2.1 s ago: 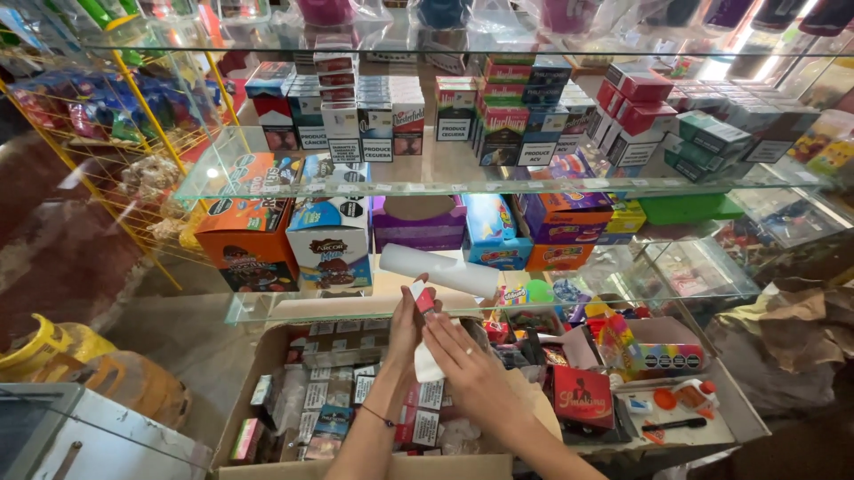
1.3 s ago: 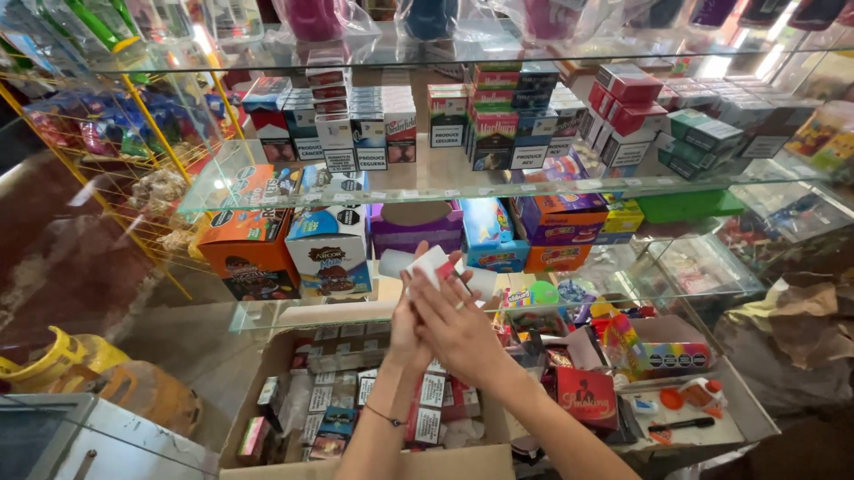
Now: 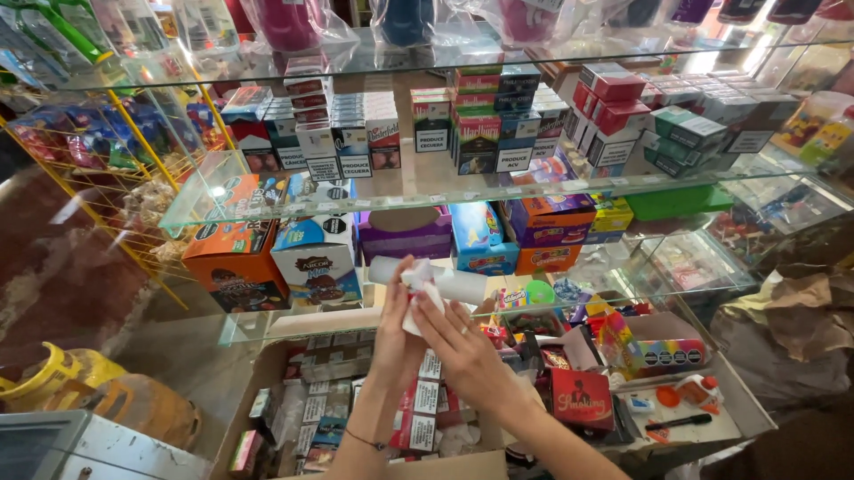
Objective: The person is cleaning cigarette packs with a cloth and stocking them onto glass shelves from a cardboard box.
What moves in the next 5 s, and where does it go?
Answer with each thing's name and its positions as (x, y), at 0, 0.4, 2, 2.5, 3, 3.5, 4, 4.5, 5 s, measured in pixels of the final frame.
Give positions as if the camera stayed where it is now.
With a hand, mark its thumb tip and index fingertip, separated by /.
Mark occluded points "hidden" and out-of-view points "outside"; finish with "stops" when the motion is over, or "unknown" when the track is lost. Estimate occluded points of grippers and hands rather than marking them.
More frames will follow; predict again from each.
white cleaning cloth: (420, 304) (427, 297) hidden hidden outside (761, 107) (766, 82) (741, 87) (734, 80)
red and white cigarette pack: (419, 277) (424, 315) (768, 127) (765, 139) (797, 131) (768, 133) hidden hidden hidden
left hand: (405, 285)/(413, 260) (429, 325)/(412, 270) unknown
right hand: (451, 337)/(416, 308) (443, 305)/(420, 286) (795, 109)/(781, 115) (761, 102)/(783, 94) (831, 111)/(784, 96) (795, 106)/(772, 108) (792, 84)/(761, 88) (763, 83)/(747, 93) (745, 86)/(743, 89)

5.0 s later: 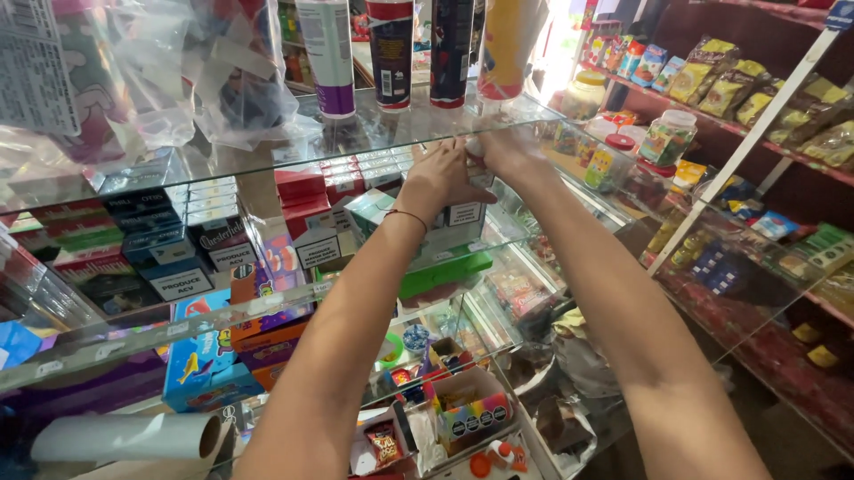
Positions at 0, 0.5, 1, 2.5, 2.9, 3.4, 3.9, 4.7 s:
white cleaning cloth: (475, 148) hidden hidden hidden hidden hidden hidden (495, 155)
left hand: (504, 202)/(468, 154) (502, 205)/(470, 157) (503, 207)/(475, 153) (498, 208)/(473, 150) (494, 207)/(471, 156) (497, 204)/(474, 159) (502, 208)/(472, 154) (479, 215)/(458, 171)
right hand: (485, 154)/(487, 156) (486, 159)/(493, 167) (500, 157)/(511, 148) (478, 136)/(478, 135) (470, 148)/(484, 143) (479, 159)/(492, 159) (463, 167)/(483, 155) (489, 143)/(492, 134)

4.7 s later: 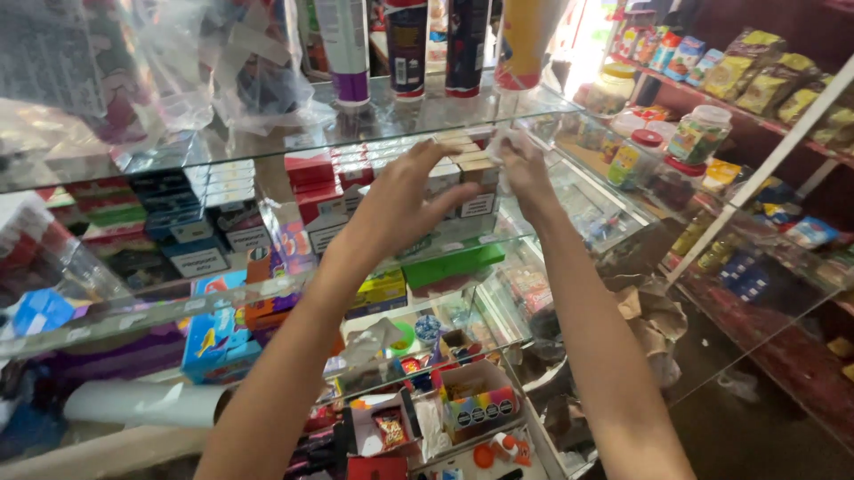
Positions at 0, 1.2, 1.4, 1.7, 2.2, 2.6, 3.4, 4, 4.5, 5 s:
white cleaning cloth: (504, 144) (497, 168) (501, 194) (563, 204) (453, 461) outside outside outside outside outside
red and white cigarette pack: hidden hidden hidden hidden (250, 455) (250, 455) outside outside outside outside
left hand: (479, 198)/(462, 155) (264, 182)/(286, 166) (274, 193)/(265, 168) (346, 415)/(334, 365) outside/(201, 458) outside/(160, 465) outside outside outside outside
right hand: (499, 131)/(503, 123) (463, 170)/(476, 164) (510, 159)/(499, 161) (587, 184)/(591, 173) (461, 437)/(466, 426) outside outside outside outside outside

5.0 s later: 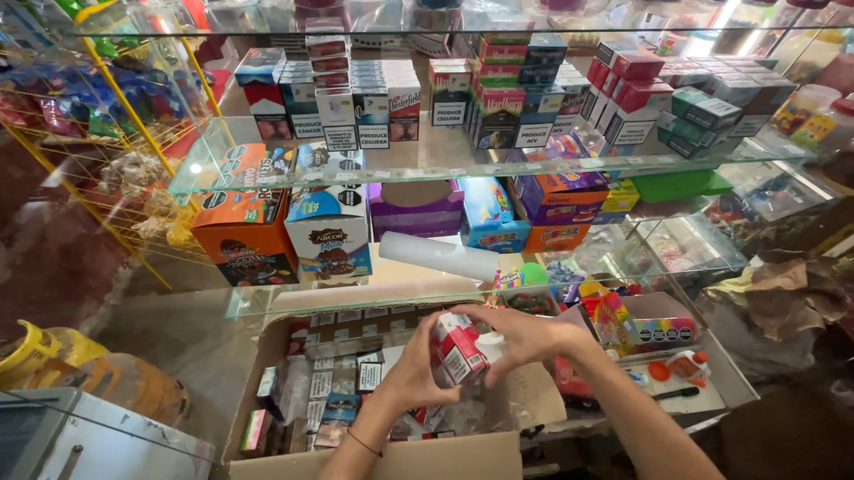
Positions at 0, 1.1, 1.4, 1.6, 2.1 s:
white cleaning cloth: (490, 345) (526, 310) (510, 328) (501, 297) (438, 316)
red and white cigarette pack: (455, 335) (493, 305) (472, 322) (460, 295) (459, 280)
red and white cigarette pack: (460, 360) (470, 362) (472, 384) stops
left hand: (469, 391)/(449, 313) (462, 406)/(455, 336) (458, 318)/(481, 310) (461, 284)/(465, 269) (440, 298)/(457, 279)
right hand: (482, 382)/(453, 308) (509, 343)/(494, 279) (486, 358)/(482, 283) (488, 313)/(498, 258) (454, 322)/(429, 289)

